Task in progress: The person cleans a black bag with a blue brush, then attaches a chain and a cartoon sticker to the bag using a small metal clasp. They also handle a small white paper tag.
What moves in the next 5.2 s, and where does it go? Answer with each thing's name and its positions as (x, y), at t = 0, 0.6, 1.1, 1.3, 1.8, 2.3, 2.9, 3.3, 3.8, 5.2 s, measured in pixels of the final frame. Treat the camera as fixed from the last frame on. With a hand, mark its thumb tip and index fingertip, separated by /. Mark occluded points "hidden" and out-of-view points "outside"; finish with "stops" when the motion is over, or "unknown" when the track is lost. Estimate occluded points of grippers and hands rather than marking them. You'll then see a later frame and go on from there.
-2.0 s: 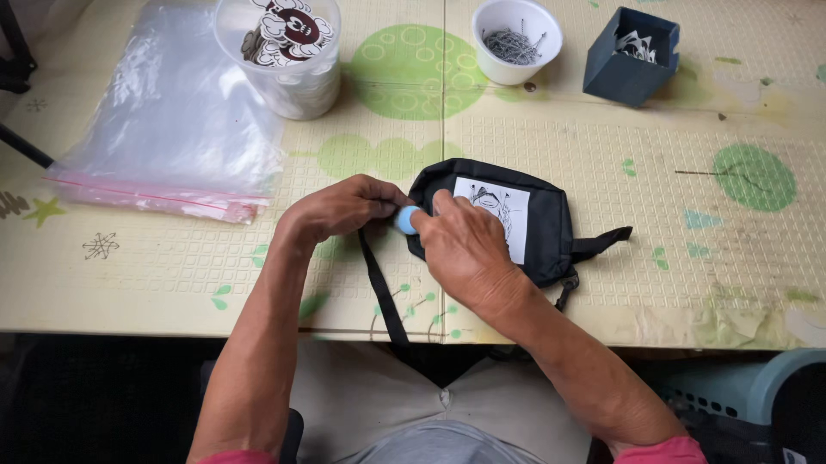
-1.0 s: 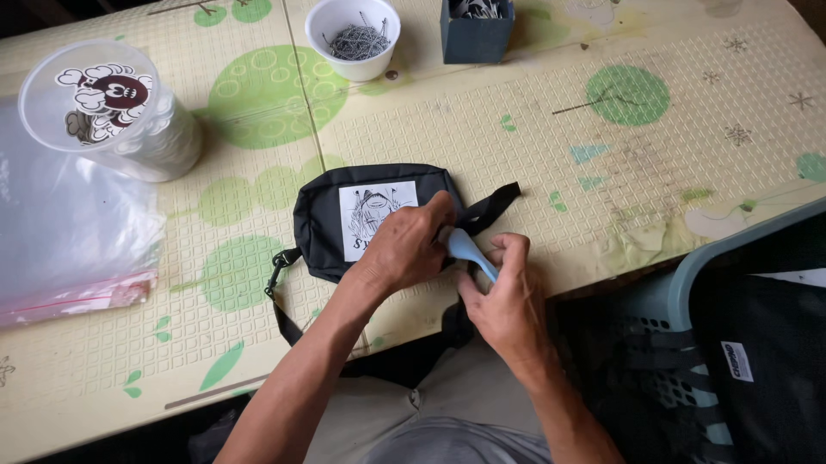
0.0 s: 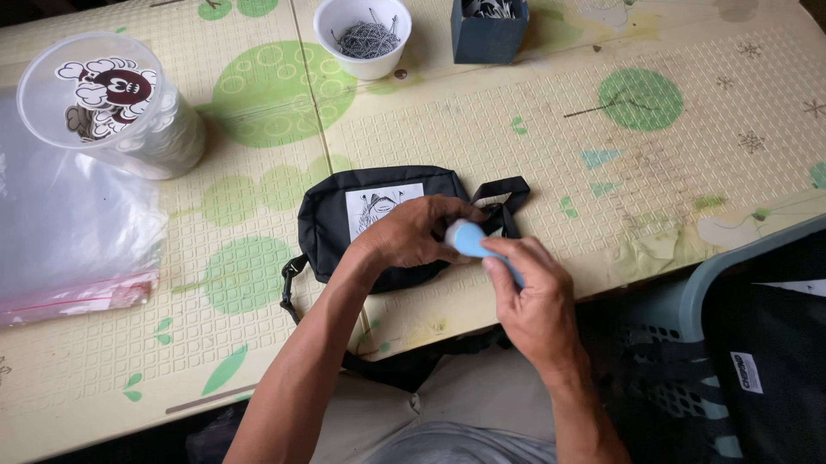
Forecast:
black bag with white cartoon patch: (385, 224) (383, 224) (387, 223) (400, 215) (405, 205) (390, 208) (396, 213) (397, 202) stops
light blue brush: (490, 253) (475, 239) (487, 253) (483, 241) (465, 246) (467, 225) (499, 201) (483, 212) (439, 248) (413, 264)
left hand: (472, 262)/(485, 219) (467, 266)/(474, 210) (458, 234)/(477, 215) (467, 219)/(489, 210) (491, 206)/(504, 212) (419, 254)/(421, 239) (414, 223)/(409, 225) (416, 213)/(411, 219) (413, 205)/(412, 207) (386, 201)/(382, 219)
right hand: (486, 256)/(479, 241) (483, 249)/(475, 239) (495, 266)/(482, 245) (495, 255)/(482, 238) (482, 254)/(469, 245) (480, 238)/(465, 224) (508, 221)/(495, 207) (491, 227)/(482, 202) (449, 262)/(435, 236) (429, 267)/(408, 256)

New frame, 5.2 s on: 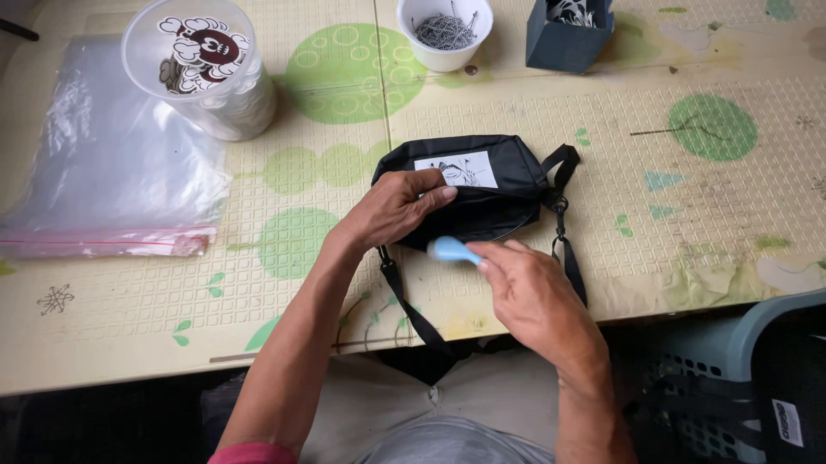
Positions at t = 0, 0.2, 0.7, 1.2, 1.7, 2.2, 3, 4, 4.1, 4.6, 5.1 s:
light blue brush: (470, 255) (444, 239) (431, 231) (524, 251) (531, 208) (507, 227) (433, 303) (609, 204) (588, 206) (606, 222) (606, 222)
left hand: (450, 191)/(441, 208) (450, 182)/(439, 202) (451, 157)/(437, 174) (455, 171)/(424, 187) (466, 178)/(447, 196) (460, 179)/(444, 197) (455, 182)/(427, 198) (455, 193)/(432, 208) (454, 192)/(435, 207) (456, 186)/(441, 196) (435, 171)/(442, 205)
right hand: (487, 261)/(466, 248) (455, 245)/(441, 230) (439, 241)/(428, 223) (530, 262)/(528, 250) (536, 217)/(537, 210) (513, 234)/(514, 229) (443, 307)/(428, 304) (603, 221)/(611, 207) (578, 216)/(578, 209) (383, 239)/(401, 232) (397, 234)/(405, 238)

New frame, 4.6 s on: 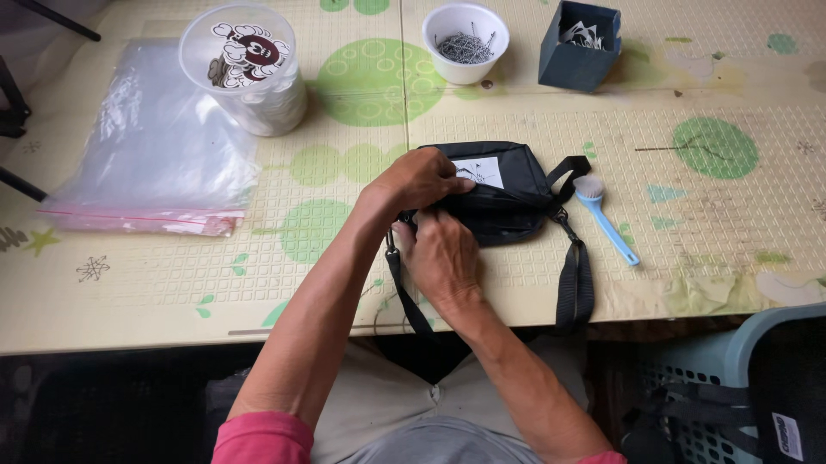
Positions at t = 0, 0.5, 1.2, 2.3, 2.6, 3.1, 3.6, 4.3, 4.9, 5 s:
light blue brush: (607, 223) (607, 223) (605, 216) (664, 196) stops
left hand: (468, 186)/(453, 195) (450, 167)/(454, 201) (454, 249)/(448, 215) (475, 223)/(462, 212) (471, 210)/(461, 212) (468, 217)/(459, 216) (500, 223)/(482, 197) (479, 217)/(476, 208) (481, 219)/(471, 205) (486, 223)/(472, 206)
right hand: (397, 230)/(415, 225) (411, 226)/(418, 230) (610, 236)/(618, 228) (524, 246)/(525, 225) (504, 235)/(505, 226) (518, 206)/(521, 190) (514, 200)/(523, 190) (524, 200)/(526, 179) (514, 202)/(519, 181) (517, 202)/(520, 182)

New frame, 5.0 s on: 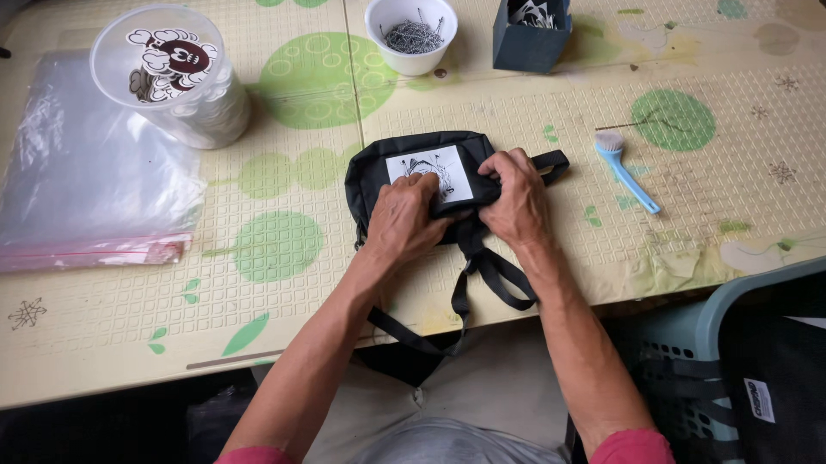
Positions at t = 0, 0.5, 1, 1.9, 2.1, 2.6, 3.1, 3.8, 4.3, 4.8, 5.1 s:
left hand: (449, 221)/(433, 205) (445, 214)/(433, 198) (437, 214)/(432, 197) (442, 218)/(432, 201) (448, 215)/(434, 200) (462, 212)/(437, 195) (458, 209)/(437, 194) (461, 210)/(439, 192) (456, 211)/(440, 191) (463, 203)/(464, 208) (461, 194)/(461, 200)
right hand: (480, 195)/(481, 174) (479, 198)/(480, 172) (476, 213)/(478, 168) (485, 208)/(483, 171) (487, 202)/(486, 170) (484, 200)/(483, 170) (488, 196)/(487, 173) (489, 193)/(488, 173) (463, 217)/(480, 161) (481, 191)/(495, 169) (480, 206)/(489, 168)

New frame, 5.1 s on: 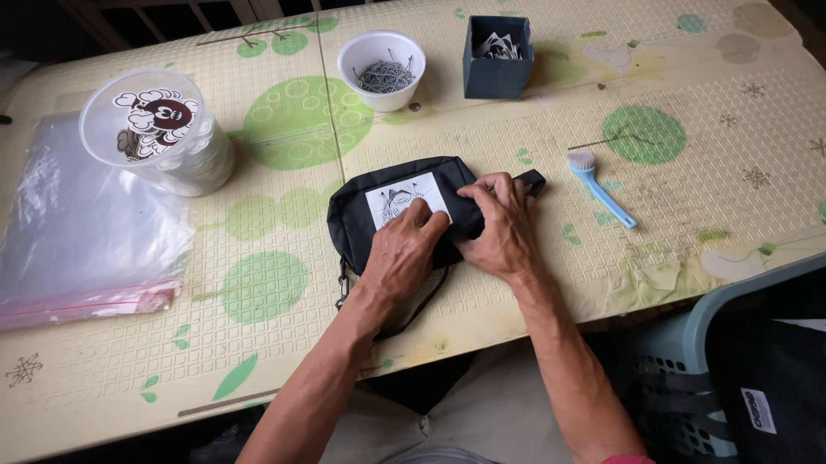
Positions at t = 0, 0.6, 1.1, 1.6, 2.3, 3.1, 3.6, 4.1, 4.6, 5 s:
left hand: (435, 226)/(435, 231) (432, 239)/(429, 235) (448, 241)/(427, 224) (448, 237)/(430, 216) (456, 238)/(431, 215) (453, 234)/(431, 217) (443, 237)/(446, 228) (447, 249)/(441, 228) (464, 239)/(446, 225) (469, 243)/(447, 217)
right hand: (458, 234)/(463, 197) (460, 218)/(475, 194) (473, 227)/(472, 187) (469, 232)/(469, 189) (474, 223)/(475, 195) (477, 222)/(476, 200) (471, 221)/(486, 212) (479, 224)/(481, 207) (484, 227)/(478, 204) (481, 226)/(474, 202)

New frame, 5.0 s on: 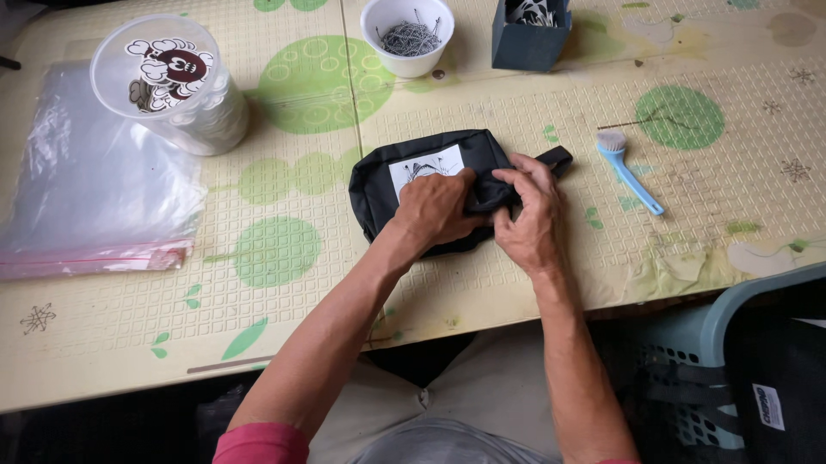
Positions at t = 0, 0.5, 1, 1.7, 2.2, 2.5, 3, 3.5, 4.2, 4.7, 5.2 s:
black bag with white cartoon patch: (432, 191) (431, 194) (430, 191) (428, 193) (430, 196) (430, 195) (420, 192) stops
left hand: (486, 220)/(465, 193) (505, 225)/(461, 201) (452, 162)/(455, 212) (462, 204)/(443, 214) (484, 245)/(465, 213) (486, 224)/(478, 215) (471, 218)/(463, 210) (463, 215)/(454, 212) (466, 224)/(464, 211) (464, 218)/(459, 208) (473, 222)/(475, 209)
right hand: (500, 204)/(496, 178) (424, 247)/(424, 248) (392, 258)/(412, 253) (450, 249)/(461, 253) (518, 225)/(528, 222) (502, 217)/(519, 182) (486, 207)/(489, 180) (489, 209)/(487, 169) (479, 201)/(486, 152) (485, 208)/(493, 157) (493, 207)/(501, 188)

